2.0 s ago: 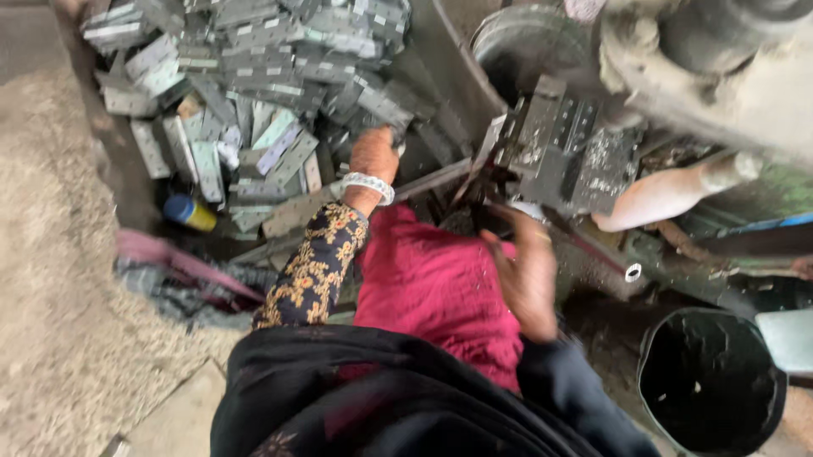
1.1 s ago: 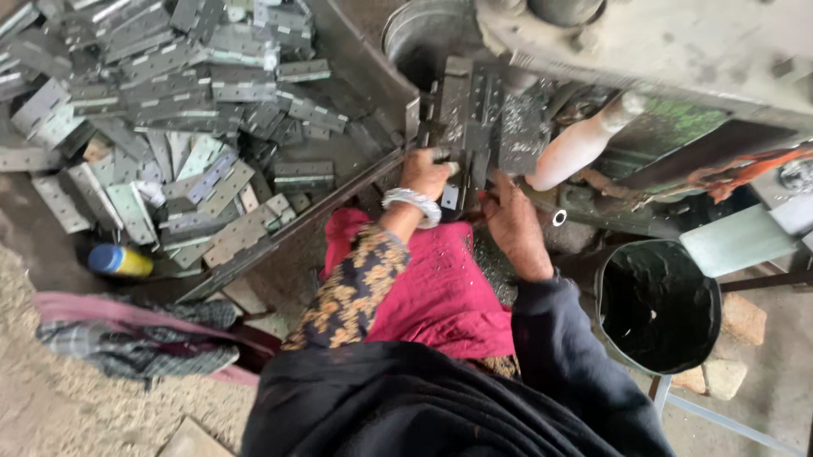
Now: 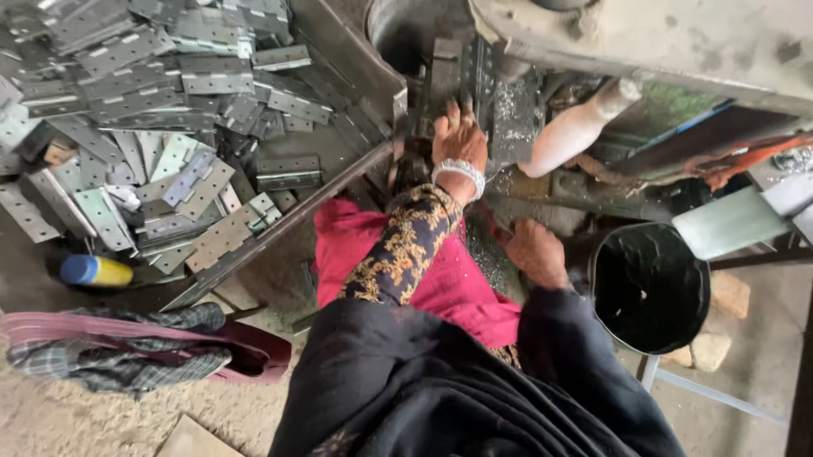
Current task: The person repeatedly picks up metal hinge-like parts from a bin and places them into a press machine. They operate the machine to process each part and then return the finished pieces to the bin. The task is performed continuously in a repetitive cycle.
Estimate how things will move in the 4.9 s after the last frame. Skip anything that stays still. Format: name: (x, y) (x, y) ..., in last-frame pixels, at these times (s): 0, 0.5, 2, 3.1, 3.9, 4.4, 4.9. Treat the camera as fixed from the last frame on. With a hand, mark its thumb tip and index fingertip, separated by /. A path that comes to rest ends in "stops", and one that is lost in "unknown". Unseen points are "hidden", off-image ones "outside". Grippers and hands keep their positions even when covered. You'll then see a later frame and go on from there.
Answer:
metal press lever handle: (500, 234) (490, 247) (499, 215) (490, 248) (496, 239) (499, 223) (491, 223)
steel hinge: (470, 112) (472, 98) (464, 140) (471, 99) (417, 127) hidden hidden
steel hinge: (288, 173) (288, 173) (288, 173) (288, 173) (288, 173) (385, 151) (481, 129)
left hand: (474, 142)/(468, 127) (474, 124)/(469, 102) (473, 162)/(464, 156) (472, 124)/(468, 111) (431, 139)/(432, 128) (337, 135)/(337, 133) (474, 123)/(463, 108)
right hand: (490, 242)/(512, 247) (487, 240)/(506, 252) (484, 213)/(514, 190) (489, 241)/(507, 240) (486, 244)/(500, 246) (496, 219)/(506, 214) (485, 227)/(499, 217)

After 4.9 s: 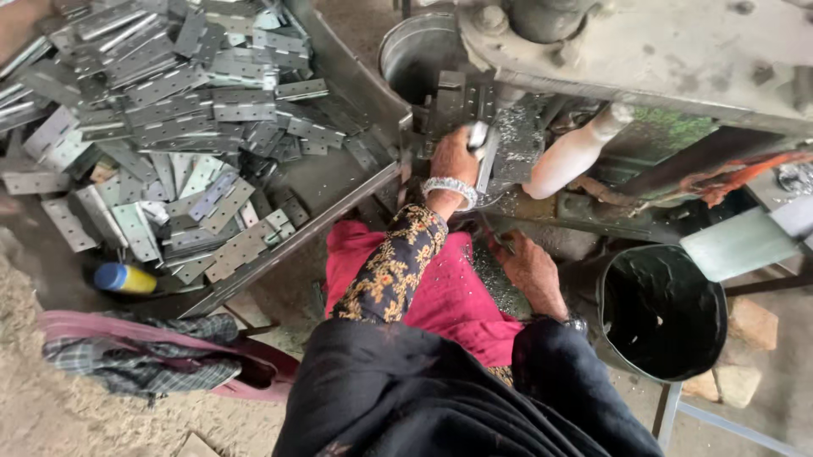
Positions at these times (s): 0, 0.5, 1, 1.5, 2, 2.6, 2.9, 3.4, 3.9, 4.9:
metal press lever handle: (497, 244) (496, 253) (499, 262) (497, 264) (496, 263) (510, 243) (494, 239) (500, 260) (505, 246) (507, 237)
steel hinge: (484, 152) (475, 138) (477, 134) (473, 129) (475, 113) (483, 128) (474, 165) (475, 144) (476, 125) hidden
left hand: (480, 148)/(469, 134) (485, 169)/(467, 160) (478, 157)/(472, 145) (481, 152)/(475, 135) (480, 132)/(473, 116) (494, 157)/(489, 154) (480, 187)/(467, 180) (482, 170)/(475, 161) (478, 158)/(472, 153) (341, 141)/(339, 129)
right hand: (491, 248)/(507, 238) (490, 258)/(508, 250) (492, 261)/(513, 267) (492, 270)/(507, 275) (489, 271)/(505, 273) (499, 233)/(517, 218) (489, 239)/(518, 213) (496, 265)/(507, 277) (491, 271)/(508, 273) (517, 215)/(536, 197)

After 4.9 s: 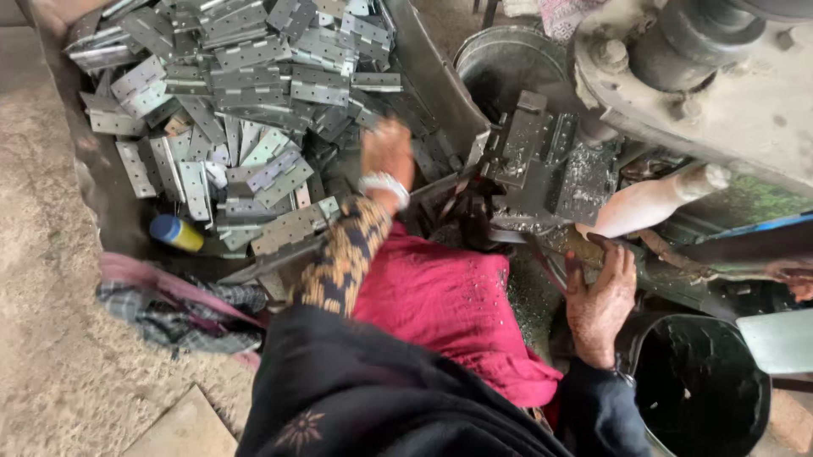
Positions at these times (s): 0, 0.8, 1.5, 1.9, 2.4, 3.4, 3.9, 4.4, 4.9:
metal press lever handle: (554, 274) (539, 281) (531, 298) (531, 294) (539, 285) (551, 277) (546, 270) (532, 294) (533, 289)
steel hinge: hidden (519, 172) (537, 169) (542, 160) (545, 151) (515, 206) (536, 180) (537, 174) (540, 166)
left hand: (404, 139)/(404, 126) (502, 173)/(509, 163) (537, 198)/(532, 196) (542, 183)/(541, 169) (540, 179)/(537, 166) (521, 212)/(532, 194) (541, 205)/(535, 193) (533, 194)/(529, 191) (532, 198)/(529, 199)
right hand: (570, 254)/(596, 240) (529, 288)/(549, 280) (525, 298)/(539, 308) (527, 303)/(534, 297) (528, 298)/(539, 307) (571, 254)/(596, 239) (543, 261)/(569, 255) (526, 291)/(542, 304) (527, 299)/(536, 299)

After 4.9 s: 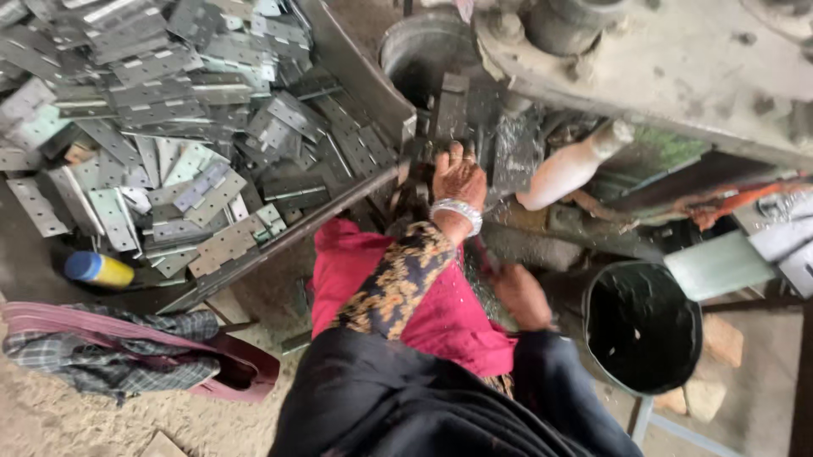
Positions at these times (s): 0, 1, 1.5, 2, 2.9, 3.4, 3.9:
metal press lever handle: (486, 264) (486, 272) (500, 251) (496, 246) (496, 258) (491, 262) (485, 265)
steel hinge: (474, 146) (483, 117) hidden hidden hidden hidden hidden
steel hinge: (296, 193) (296, 193) (303, 186) (456, 161) (475, 145) (477, 139) (477, 127)
left hand: (472, 177)/(470, 178) (478, 146)/(472, 138) (322, 183)/(319, 172) (447, 167)/(438, 158) (481, 176)/(472, 158) (478, 162)/(474, 141) (444, 139)/(447, 114)
right hand: (483, 274)/(491, 273) (482, 275)/(497, 280) (507, 232)/(523, 224) (497, 242)/(513, 233) (482, 270)/(489, 269) (483, 267)/(497, 276) (483, 269)/(495, 277)

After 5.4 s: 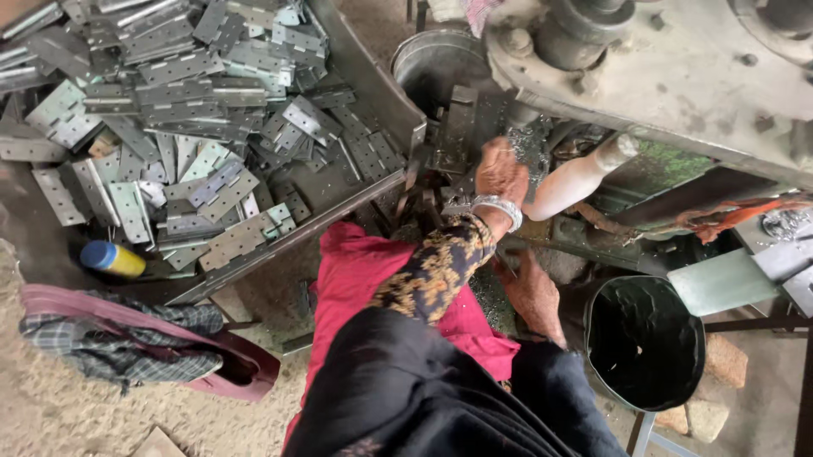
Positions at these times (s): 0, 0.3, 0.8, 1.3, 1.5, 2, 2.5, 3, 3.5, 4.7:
metal press lever handle: (503, 265) (493, 262) (489, 280) (493, 270) (488, 280) (489, 279) (505, 255) (499, 265) (492, 261) (488, 281)
steel hinge: (493, 146) (476, 178) (482, 164) (486, 144) (486, 144) (487, 132) hidden hidden hidden hidden
steel hinge: (311, 119) (311, 119) (311, 119) (311, 119) (311, 119) (311, 119) (304, 115) (392, 146) (479, 176) (485, 144)
left hand: (504, 164)/(501, 163) (481, 200)/(470, 181) (483, 184)/(480, 184) (480, 180)/(475, 179) (483, 168)/(477, 159) (487, 155)/(484, 141) (323, 115)/(323, 109) (328, 150)/(325, 154) (483, 203)/(464, 175) (484, 168)/(480, 155)
right hand: (493, 262)/(512, 251) (481, 265)/(504, 262) (483, 287)/(494, 286) (487, 277)/(502, 281) (484, 279)/(502, 282) (486, 290)/(496, 291) (520, 233)/(539, 220) (509, 253)/(522, 239) (481, 263)/(501, 252) (497, 282)/(500, 276)

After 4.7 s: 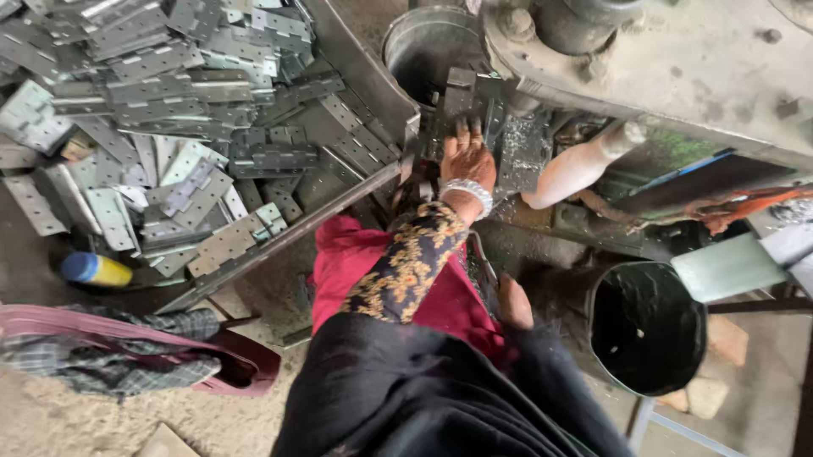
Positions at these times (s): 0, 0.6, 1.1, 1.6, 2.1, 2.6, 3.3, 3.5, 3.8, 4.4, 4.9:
metal press lever handle: (489, 272) (492, 262) (501, 249) (491, 258) (490, 272) (489, 271) (497, 251) (501, 256) (496, 256) (494, 251) (495, 261)
steel hinge: (273, 160) (273, 160) (273, 160) (273, 160) (273, 160) (273, 160) (296, 143) (302, 139) (461, 146) (479, 169) (480, 143)
left hand: (483, 156)/(479, 142) (483, 156)/(476, 134) (503, 161)/(498, 160) (482, 171)/(475, 167) (481, 163)/(478, 154) (477, 157)/(472, 148) (312, 168)/(301, 164) (293, 127)/(290, 131) (436, 160)/(433, 161) (484, 192)/(473, 176) (487, 174)/(480, 169)
right hand: (499, 272)/(501, 265) (492, 270)/(509, 259) (493, 245)/(509, 236) (487, 266)/(506, 259) (490, 275)/(495, 274) (490, 275)/(492, 269) (501, 250)/(515, 238) (507, 247)/(519, 236) (487, 267)/(509, 249) (484, 258)/(508, 244) (489, 270)/(505, 279)

